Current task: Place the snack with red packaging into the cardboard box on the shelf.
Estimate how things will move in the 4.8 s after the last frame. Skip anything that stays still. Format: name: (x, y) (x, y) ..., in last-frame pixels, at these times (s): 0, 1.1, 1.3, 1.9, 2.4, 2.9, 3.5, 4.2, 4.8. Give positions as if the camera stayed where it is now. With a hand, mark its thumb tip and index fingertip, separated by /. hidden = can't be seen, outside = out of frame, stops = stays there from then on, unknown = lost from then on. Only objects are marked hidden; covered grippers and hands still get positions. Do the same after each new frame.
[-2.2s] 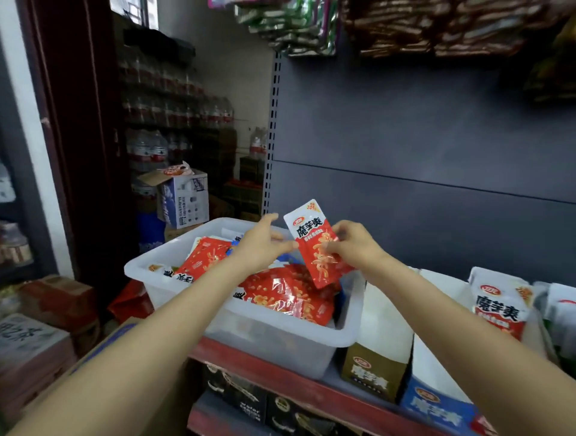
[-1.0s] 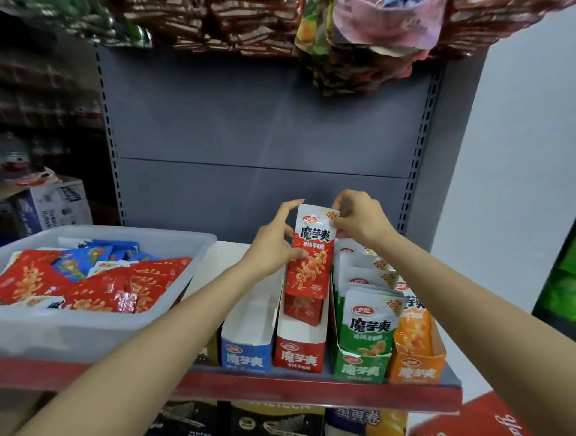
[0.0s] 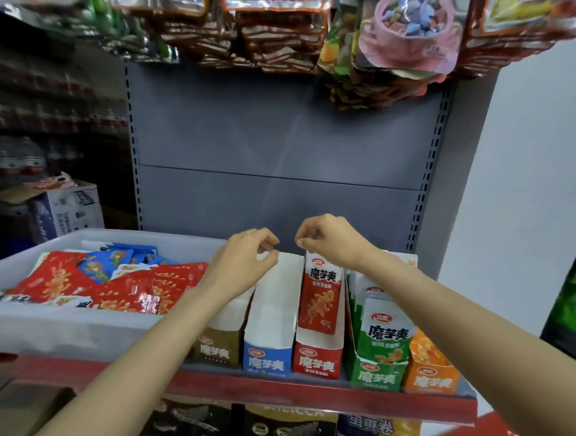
red and white snack packet: (110, 297) (120, 295) (121, 284) (208, 236) (320, 257) (323, 279) (314, 298) stops
red and white snack packet: hidden hidden hidden hidden (106, 295) (106, 295) (106, 295) (112, 292) (118, 273)
left hand: (277, 247)/(279, 239) (127, 281)/(124, 268) (124, 274)/(121, 263) (206, 240)/(198, 221) (313, 259)/(309, 234) (314, 271)/(306, 255) (279, 248)/(280, 236) (104, 302)/(108, 276) (106, 276)/(91, 237)
right hand: (298, 239)/(295, 242) (133, 288)/(144, 278) (158, 262)/(163, 264) (229, 246)/(238, 215) (328, 249)/(339, 217) (343, 250)/(341, 243) (309, 245)/(303, 241) (120, 308)/(134, 279) (147, 276)/(154, 267)

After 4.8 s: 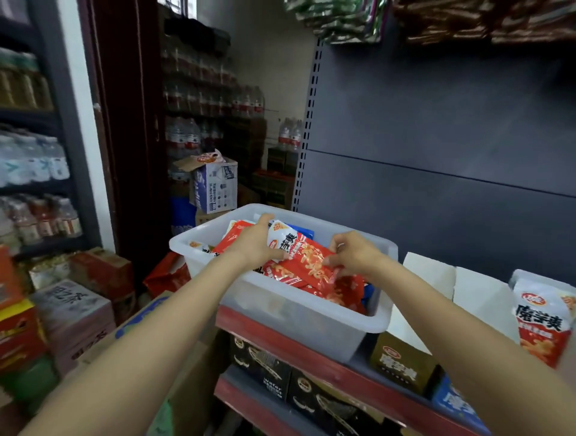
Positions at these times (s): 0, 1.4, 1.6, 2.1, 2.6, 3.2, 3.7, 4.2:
red and white snack packet: (301, 254) outside outside (559, 341) (549, 333) stops
red and white snack packet: hidden (316, 277) (316, 277) (316, 277) (308, 271) (301, 265) (328, 249) (463, 249)
left hand: (288, 254)/(276, 215) outside/(559, 224) (575, 309)/(564, 235) (538, 293)/(538, 264) (334, 260)/(332, 237) (301, 271)/(302, 243) (319, 241)/(301, 209) (433, 248)/(405, 227)
right hand: (322, 263)/(332, 255) outside outside outside/(572, 282) (397, 264)/(391, 246) (308, 275)/(313, 248) (365, 245)/(363, 233) (468, 270)/(478, 242)

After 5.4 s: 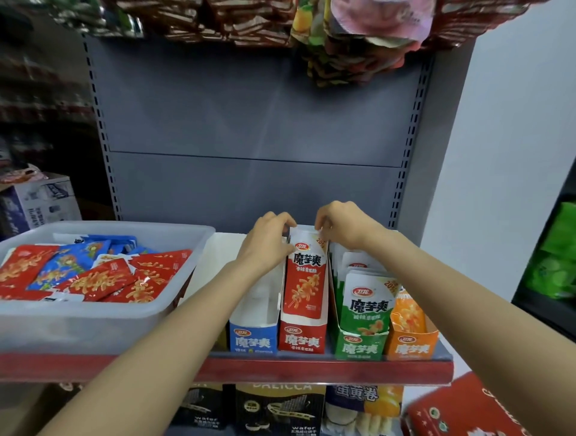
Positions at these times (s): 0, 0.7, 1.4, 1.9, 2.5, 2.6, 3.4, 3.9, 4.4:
red and white snack packet: (305, 272) (287, 276) (287, 276) (287, 276) (287, 276) (287, 276) hidden hidden hidden
red and white snack packet: (95, 281) (98, 278) (102, 274) (152, 225) (288, 235) (305, 238) (305, 276) (309, 260) (309, 260)
red and white snack packet: hidden hidden hidden (125, 285) (125, 285) (125, 285) (125, 285) (125, 285) (133, 272)
left hand: (295, 244)/(295, 225) (108, 277)/(106, 249) (93, 278)/(97, 250) (136, 234)/(112, 223) (282, 249)/(269, 189) (296, 248)/(290, 185) (274, 232)/(279, 219) (121, 261)/(118, 242) (114, 273)/(110, 251)
right hand: (323, 230)/(317, 230) (140, 264)/(141, 232) (125, 259)/(124, 249) (166, 237)/(186, 204) (288, 230)/(298, 181) (307, 233)/(313, 194) (294, 230)/(288, 223) (139, 267)/(146, 232) (129, 278)/(129, 251)

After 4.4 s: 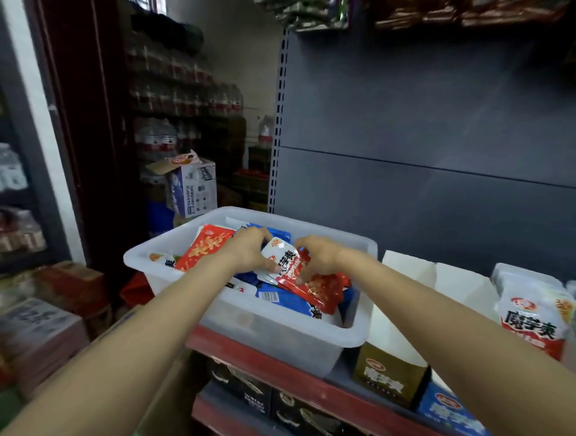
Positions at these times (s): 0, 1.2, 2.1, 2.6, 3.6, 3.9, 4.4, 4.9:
red and white snack packet: (300, 274) outside (555, 354) (555, 354) (555, 354) (555, 354) hidden hidden
red and white snack packet: hidden (312, 295) (312, 295) (302, 290) (374, 259) (503, 294) (560, 357) (541, 347)
left hand: (279, 270)/(274, 246) (533, 290)/(530, 280) (470, 266)/(469, 254) (280, 279)/(272, 254) (358, 246)/(338, 220) (479, 274)/(461, 251) (543, 310)/(531, 276) (453, 275)/(463, 269)
right hand: (295, 280)/(292, 249) outside (515, 270)/(494, 261) (305, 285)/(306, 262) (374, 237)/(375, 224) (496, 270)/(505, 235) outside (499, 280)/(486, 284)

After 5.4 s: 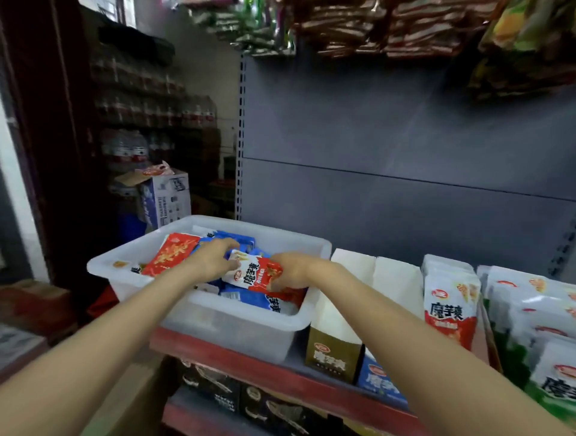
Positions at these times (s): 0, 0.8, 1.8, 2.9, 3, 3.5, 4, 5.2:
red and white snack packet: (261, 274) (265, 259) (453, 294) (451, 318) (451, 318) (451, 318) (451, 318) hidden
red and white snack packet: hidden hidden (272, 279) (272, 279) (272, 279) (264, 276) (274, 245) (462, 327)
left hand: (236, 264)/(237, 245) (250, 248)/(248, 243) (440, 284)/(435, 250) (259, 266)/(249, 252) (251, 271)/(243, 260) (249, 272)/(238, 263) (270, 250)/(255, 221) (436, 293)/(441, 262)
right hand: (266, 286)/(270, 268) (255, 256)/(267, 236) (482, 266)/(487, 242) (285, 264)/(286, 246) (273, 269)/(278, 251) (262, 280)/(275, 263) (276, 240)/(283, 233) (477, 276)/(482, 271)

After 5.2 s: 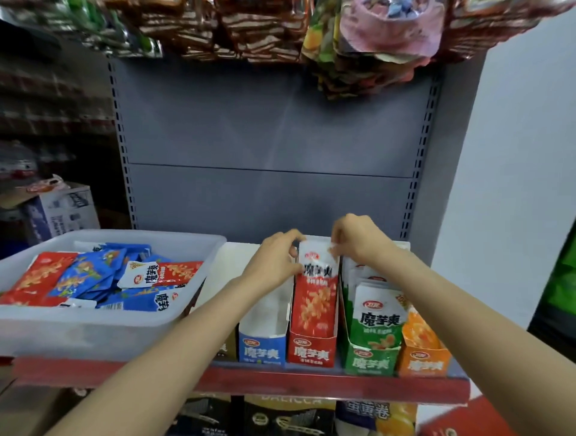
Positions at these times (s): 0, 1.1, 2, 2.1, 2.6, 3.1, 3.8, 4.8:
red and white snack packet: (316, 289) (307, 303) (307, 303) (307, 303) (307, 303) hidden hidden hidden
red and white snack packet: (160, 274) (160, 273) (206, 236) (234, 233) (315, 260) (315, 287) stops
red and white snack packet: (40, 278) (40, 278) (40, 278) (40, 278) (40, 278) (40, 278) (49, 280) (125, 259)
left hand: (304, 266)/(307, 239) (134, 280)/(124, 269) (195, 241)/(190, 226) (222, 239)/(216, 220) (311, 270)/(298, 213) (276, 251)/(278, 238) (53, 270)/(36, 262) (110, 264)/(120, 229)
right hand: (335, 247)/(336, 242) (160, 280)/(167, 259) (213, 231)/(221, 210) (239, 230)/(252, 193) (324, 253)/(330, 217) (301, 246)/(297, 243) (74, 284)/(88, 242) (159, 257)/(169, 232)

